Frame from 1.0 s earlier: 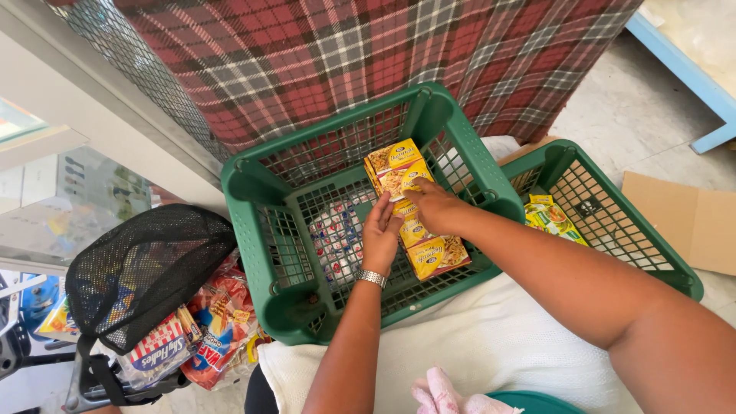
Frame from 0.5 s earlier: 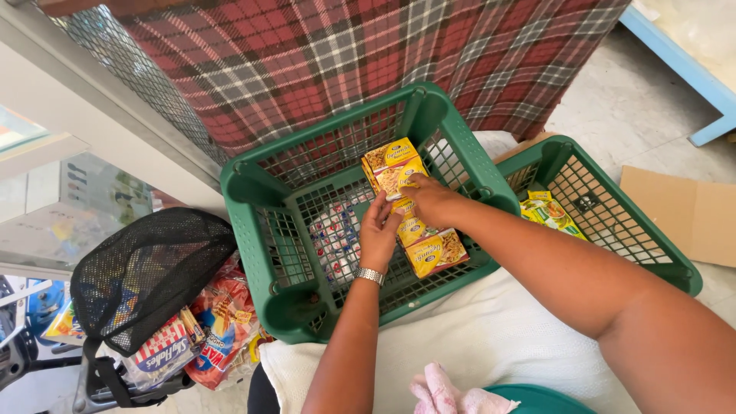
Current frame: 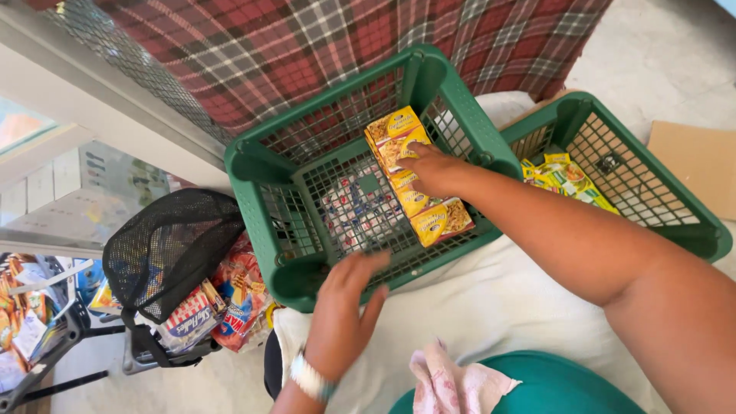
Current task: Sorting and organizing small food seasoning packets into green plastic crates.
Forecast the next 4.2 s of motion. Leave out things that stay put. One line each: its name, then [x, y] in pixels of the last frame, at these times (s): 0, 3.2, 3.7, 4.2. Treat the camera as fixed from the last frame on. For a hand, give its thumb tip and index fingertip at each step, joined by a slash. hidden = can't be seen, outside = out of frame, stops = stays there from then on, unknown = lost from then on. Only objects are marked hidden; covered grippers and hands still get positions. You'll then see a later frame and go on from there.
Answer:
right hand: [413, 190]/[398, 163] [586, 227]/[617, 214] [592, 228]/[604, 212] [591, 239]/[588, 226]

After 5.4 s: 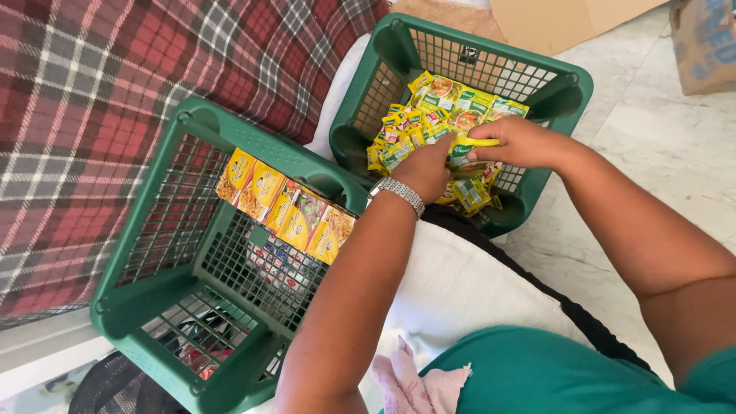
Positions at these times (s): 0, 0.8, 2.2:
strip of yellow-green Knorr seasoning packets: [468, 151] [446, 126] [203, 302]
left hand: [443, 172]/[455, 135] [420, 120]/[411, 119] [187, 314]/[158, 299]
right hand: [472, 160]/[472, 156] [471, 145]/[464, 139] [267, 331]/[247, 328]

